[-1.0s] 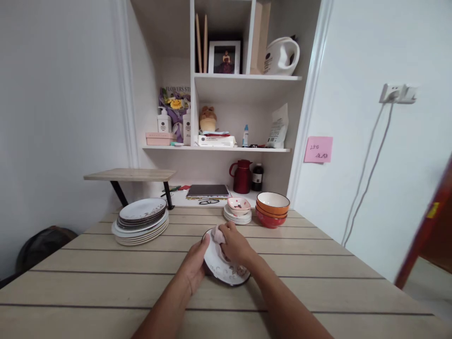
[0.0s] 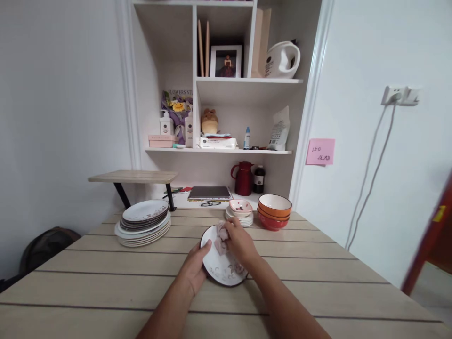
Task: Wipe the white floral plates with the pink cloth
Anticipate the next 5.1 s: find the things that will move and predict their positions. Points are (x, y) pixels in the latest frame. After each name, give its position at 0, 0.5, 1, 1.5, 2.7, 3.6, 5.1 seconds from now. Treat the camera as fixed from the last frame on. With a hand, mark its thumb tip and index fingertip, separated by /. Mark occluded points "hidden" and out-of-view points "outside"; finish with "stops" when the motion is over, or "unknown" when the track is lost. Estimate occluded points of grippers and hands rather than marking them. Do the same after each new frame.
pink cloth: (222, 240) (234, 264) (228, 271) (218, 238) (225, 235) (231, 276) (233, 240)
left hand: (216, 241)/(218, 238) (209, 237)/(211, 235) (206, 237)/(213, 235) (206, 234)/(220, 234) (198, 233)/(222, 236) (197, 233)/(217, 234) (207, 235)/(217, 236)
right hand: (230, 240)/(223, 233) (241, 265)/(233, 257) (234, 272)/(223, 263) (224, 238)/(214, 231) (233, 237)/(225, 228) (235, 285)/(223, 270) (235, 241)/(231, 233)

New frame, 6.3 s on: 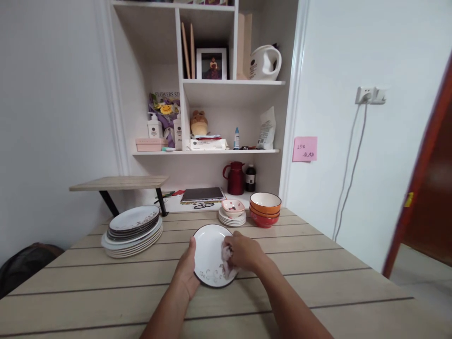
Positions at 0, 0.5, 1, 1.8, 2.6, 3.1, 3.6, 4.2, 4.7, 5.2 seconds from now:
pink cloth: (227, 258) (210, 241) (204, 275) (222, 237) (206, 275) (226, 261) (213, 234) (204, 273) (218, 241) (218, 279)
left hand: (198, 238)/(208, 240) (198, 238)/(213, 236) (189, 239)/(214, 244) (199, 239)/(210, 237) (195, 237)/(216, 245) (199, 239)/(204, 238) (201, 238)/(212, 239) (188, 239)/(209, 242) (195, 238)/(207, 240) (188, 239)/(206, 239)
right hand: (233, 261)/(226, 250) (212, 242)/(209, 231) (206, 285)/(198, 271) (228, 238)/(222, 229) (210, 287)/(199, 272) (232, 270)/(222, 253) (216, 237)/(211, 226) (210, 273)/(196, 265) (224, 242)/(217, 234) (223, 281)/(213, 271)

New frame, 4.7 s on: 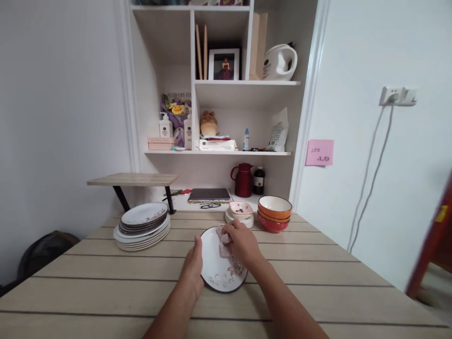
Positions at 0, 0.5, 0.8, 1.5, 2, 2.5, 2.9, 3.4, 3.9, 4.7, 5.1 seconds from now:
pink cloth: (225, 241) (224, 279) (212, 251) (211, 274) (231, 244) (210, 263) (232, 234) (206, 250) (234, 270) (208, 256) (221, 246)
right hand: (231, 243)/(224, 235) (229, 282)/(218, 271) (217, 253)/(208, 244) (217, 274)/(206, 264) (238, 247)/(230, 237) (216, 268)/(207, 257) (230, 236)/(232, 229) (213, 259)/(202, 250) (241, 273)/(230, 263) (214, 264)/(203, 254) (228, 253)/(218, 245)

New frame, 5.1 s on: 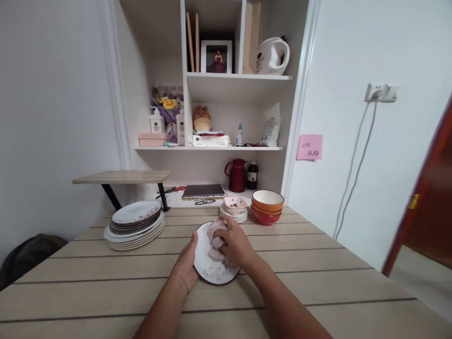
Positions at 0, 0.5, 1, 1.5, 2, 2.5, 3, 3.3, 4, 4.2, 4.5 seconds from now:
white floral plate with dark rim: (218, 253) (213, 251) (212, 251) (211, 249) (208, 248) (218, 255) (217, 253) (215, 252) (213, 251) (215, 251) (218, 256)
pink cloth: (216, 241) (222, 241) (218, 238) (221, 240) (218, 252) (200, 265) (224, 244) (213, 275) (222, 257) (207, 267) (205, 239)
left hand: (201, 232)/(211, 231) (203, 238)/(205, 234) (203, 238)/(205, 234) (197, 235)/(202, 233) (193, 233)/(203, 233) (191, 232)/(213, 235) (195, 233)/(210, 233) (192, 233)/(211, 233) (194, 232)/(208, 234) (192, 231)/(211, 235) (196, 232)/(211, 232)
right hand: (223, 247)/(213, 240) (231, 244)/(221, 232) (227, 243)/(218, 226) (226, 239)/(217, 235) (219, 264)/(214, 250) (210, 264)/(197, 256) (230, 246)/(221, 237) (219, 274)/(208, 264) (229, 265)/(221, 252) (215, 269)/(205, 257) (212, 239)/(204, 230)

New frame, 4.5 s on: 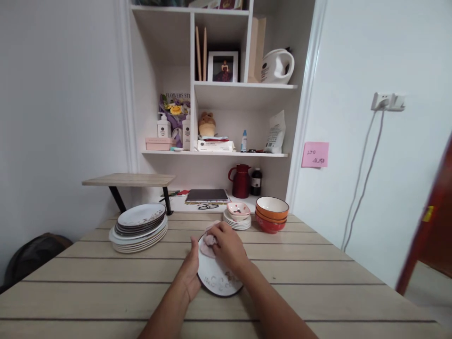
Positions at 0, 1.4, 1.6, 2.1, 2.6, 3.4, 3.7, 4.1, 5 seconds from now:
white floral plate with dark rim: (221, 264) (216, 258) (216, 258) (222, 261) (219, 260) (214, 256) (215, 256) (219, 256) (213, 256)
pink cloth: (208, 245) (218, 276) (210, 272) (218, 242) (205, 268) (222, 269) (215, 274) (225, 239) (220, 272)
left hand: (200, 237)/(215, 238) (195, 237)/(212, 239) (195, 236)/(213, 238) (200, 237)/(215, 238) (197, 236)/(216, 241) (195, 237)/(210, 238) (193, 236)/(210, 239) (202, 237)/(214, 239) (189, 237)/(208, 238)
right hand: (216, 245)/(208, 236) (228, 282)/(216, 267) (217, 278)/(206, 264) (225, 244)/(219, 236) (213, 270)/(203, 260) (229, 276)/(221, 263) (222, 279)/(212, 268) (227, 239)/(226, 232) (225, 281)/(218, 264)

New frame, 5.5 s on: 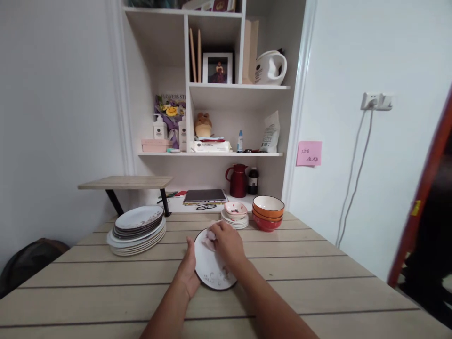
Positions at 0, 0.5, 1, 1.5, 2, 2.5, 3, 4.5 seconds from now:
pink cloth: (210, 238) (214, 272) (208, 241) (214, 236) (200, 254) (206, 266) (210, 275) (206, 258)
right hand: (213, 239)/(212, 233) (219, 278)/(211, 264) (215, 244)/(209, 236) (218, 240)/(215, 231) (204, 266)/(198, 258) (211, 270)/(207, 264) (216, 282)/(209, 272) (208, 264)/(203, 257)

